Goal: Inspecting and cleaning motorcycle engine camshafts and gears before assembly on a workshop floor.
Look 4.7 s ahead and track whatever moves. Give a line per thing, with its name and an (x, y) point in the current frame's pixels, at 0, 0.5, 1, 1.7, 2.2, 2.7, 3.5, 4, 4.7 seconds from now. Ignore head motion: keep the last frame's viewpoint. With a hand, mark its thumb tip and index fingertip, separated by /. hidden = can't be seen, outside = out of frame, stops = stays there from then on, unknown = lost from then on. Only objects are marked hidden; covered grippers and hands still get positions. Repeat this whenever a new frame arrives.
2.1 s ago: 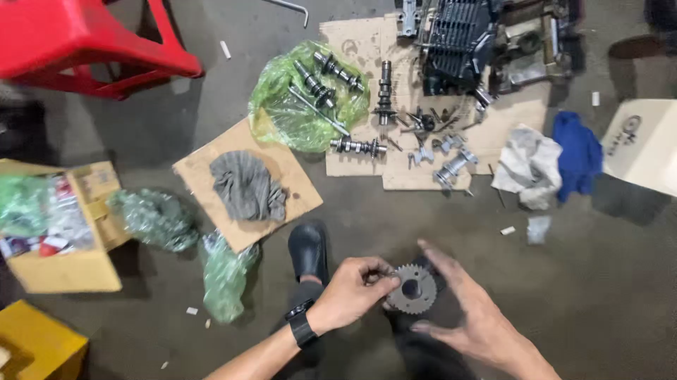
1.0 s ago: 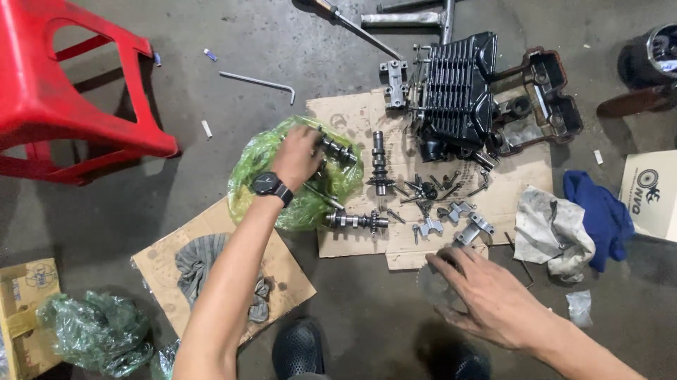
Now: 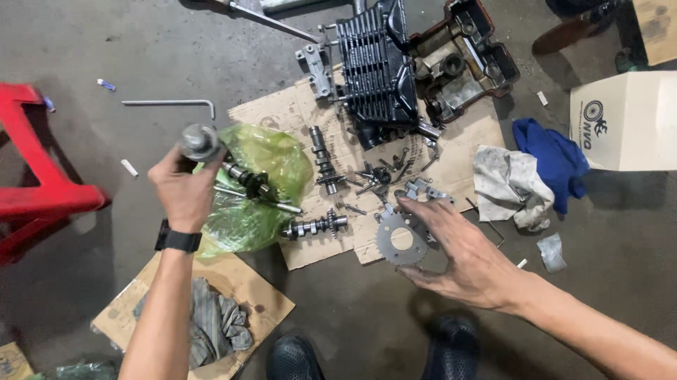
toothed cam sprocket: (402, 239) (336, 326) outside outside (344, 358) outside (269, 374) (269, 379) (278, 378)
steel camshaft: (199, 146) (221, 280) (231, 356) (270, 369) outside (236, 363) (269, 335) (273, 336) (278, 336)
left hand: (222, 153)/(209, 139) (184, 268)/(216, 246) (204, 342)/(226, 320) (285, 378)/(288, 331) (230, 365)/(269, 349) (188, 350)/(220, 342) (236, 316)/(267, 312) (240, 317)/(270, 317) (242, 319)/(281, 316)
right hand: (407, 276)/(406, 202) (349, 362)/(334, 292) outside outside outside/(341, 307) outside/(294, 369) outside outside outside

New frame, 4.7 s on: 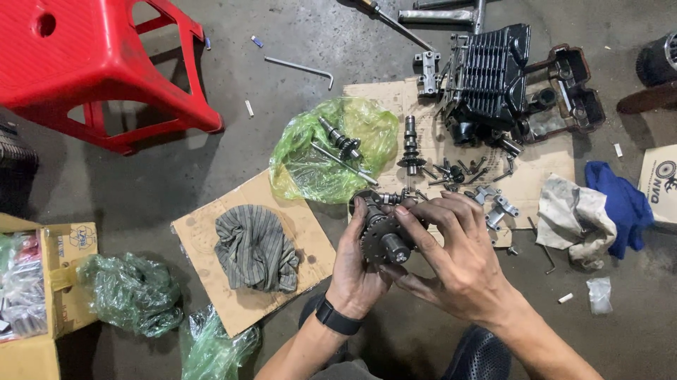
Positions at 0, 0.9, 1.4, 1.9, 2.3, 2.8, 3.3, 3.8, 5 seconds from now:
toothed cam sprocket: (383, 239) (391, 238) (420, 235) (426, 247) (418, 249) (421, 248) (420, 253) (428, 252) (425, 270)
steel camshaft: (377, 224) (375, 226) (371, 246) (359, 269) (324, 264) (296, 265) (299, 264) (296, 264) (335, 278)
left hand: (354, 201)/(386, 205) (343, 201)/(400, 192) (392, 257)/(367, 230) (378, 284)/(358, 250) (334, 272)/(321, 244) (294, 275)/(287, 241) (296, 275)/(292, 244) (290, 277)/(283, 241) (339, 294)/(329, 255)
right hand: (389, 275)/(401, 207) (399, 276)/(422, 209) (404, 284)/(428, 205) (409, 291)/(433, 218) (404, 294)/(428, 221) (412, 296)/(435, 216) (413, 303)/(428, 217) (427, 298)/(444, 216) (431, 321)/(424, 229)

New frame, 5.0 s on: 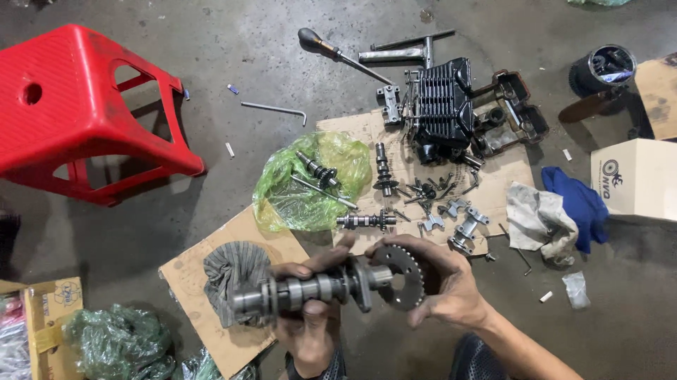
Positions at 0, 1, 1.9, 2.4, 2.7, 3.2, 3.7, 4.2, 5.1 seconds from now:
toothed cam sprocket: (400, 277) (396, 268) (369, 252) (370, 253) (372, 253) (373, 253) (371, 259) (371, 263) (352, 256)
steel camshaft: (313, 290) (345, 275) (359, 241) (360, 240) (360, 241) (362, 241) (361, 244) (363, 246) (348, 240)
left hand: (316, 303)/(307, 271) (361, 282)/(347, 259) (336, 229)/(358, 224) (339, 229)/(372, 223) (339, 229)/(374, 222) (341, 231)/(371, 225) (343, 231)/(367, 229) (346, 233)/(369, 235) (325, 233)/(353, 221)
right hand: (410, 323)/(395, 239) (400, 301)/(384, 243) (366, 289)/(381, 210) (374, 286)/(379, 215) (378, 287)/(377, 220) (373, 287)/(381, 218) (376, 291)/(376, 227) (377, 294)/(376, 230) (370, 297)/(386, 211)

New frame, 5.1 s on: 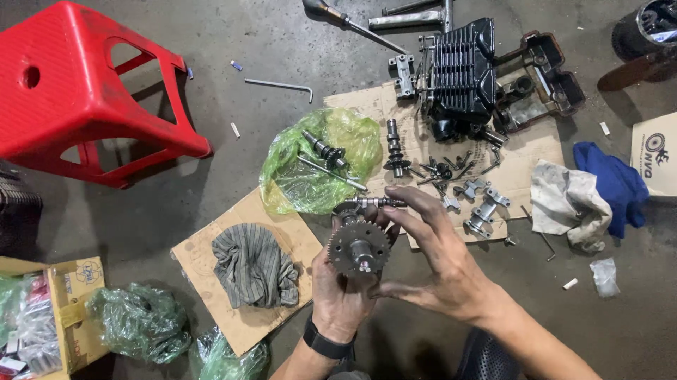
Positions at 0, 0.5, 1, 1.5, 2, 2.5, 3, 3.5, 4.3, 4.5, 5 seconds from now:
toothed cam sprocket: (359, 249) (372, 262) (326, 216) (302, 195) (312, 193) (307, 193) stops
steel camshaft: (354, 232) (365, 238) (313, 201) (298, 178) (304, 176) (301, 178) (304, 167) (303, 181) stops
camshaft with bolted sprocket: (395, 149) (395, 149) (395, 149) (395, 149) (395, 149) (395, 149) (395, 149) (395, 149) (405, 142) (405, 171) (436, 271)
left hand: (331, 224)/(360, 211) (342, 226)/(368, 225) (304, 194)/(321, 188) (304, 173)/(298, 177) (311, 169)/(298, 178) (302, 168)/(290, 176) (319, 162)/(317, 155) (365, 188)/(360, 175) (367, 216)/(364, 206) (381, 206)/(363, 174) (436, 284)/(439, 262)
right hand: (373, 296)/(390, 207) (382, 292)/(383, 228) (395, 304)/(415, 215) (403, 263)/(412, 205) (407, 242)/(407, 200) (408, 239)/(407, 204) (470, 179)/(465, 172) (452, 187)/(450, 179) (433, 157)/(418, 145) (427, 166)/(424, 159) (448, 260)/(440, 252)

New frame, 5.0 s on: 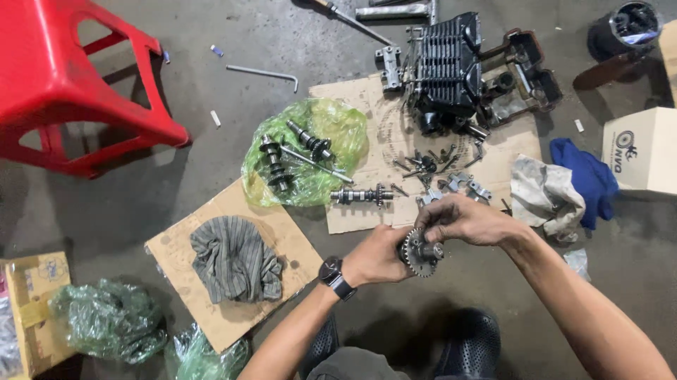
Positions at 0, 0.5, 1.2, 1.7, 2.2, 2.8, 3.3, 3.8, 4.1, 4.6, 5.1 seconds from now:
camshaft with bolted sprocket: (419, 252) (379, 256) (331, 238) (319, 220) (320, 223) (335, 254) (327, 267) (271, 231) (278, 261) (288, 273) (286, 270)
left hand: (417, 266)/(419, 244) (398, 271)/(390, 259) (345, 227)/(347, 234) (340, 211)/(331, 218) (348, 218)/(339, 230) (361, 256)/(351, 262) (342, 278)/(336, 271) (297, 237)/(290, 234) (305, 264)/(297, 261) (316, 274)/(305, 281) (314, 269)/(307, 278)
right hand: (428, 243)/(420, 235) (417, 213)/(411, 213) (406, 260)/(402, 263) (418, 266)/(414, 269) (415, 267)/(410, 269) (418, 269)/(414, 271) (466, 263)/(459, 263) (369, 200)/(375, 201) (360, 200)/(369, 198) (389, 185)/(402, 188) (377, 180)/(374, 175)

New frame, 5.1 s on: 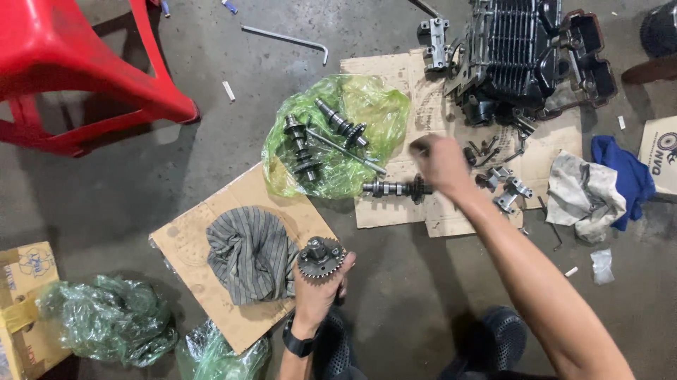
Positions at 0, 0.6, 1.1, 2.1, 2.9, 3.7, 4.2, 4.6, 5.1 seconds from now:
camshaft with bolted sprocket: (322, 260) (313, 269) (344, 282) (322, 275) (313, 270) (421, 262) (420, 285) (422, 281) (418, 268)
long silver hex key: (346, 151) (355, 142) (522, 73) (372, 123) stops
small dark hex key: (551, 225) (551, 225) (551, 225) (551, 225) (551, 225) (566, 230) (491, 303) (493, 293) (487, 286)
left hand: (354, 258)/(345, 268) (344, 267)/(333, 267) (369, 289)/(362, 276) (357, 270)/(344, 269) (338, 276)/(345, 261) (437, 273)/(438, 248) (439, 288)/(438, 269) (429, 274)/(428, 264) (427, 277)/(429, 252)
right hand: (412, 152)/(408, 146) (381, 156)/(387, 158) (531, 133)/(521, 167) (426, 146)/(406, 137) (577, 205)/(577, 202) (563, 225)/(554, 226) (495, 306)/(491, 290) (482, 296)/(484, 286) (486, 287)/(485, 274)

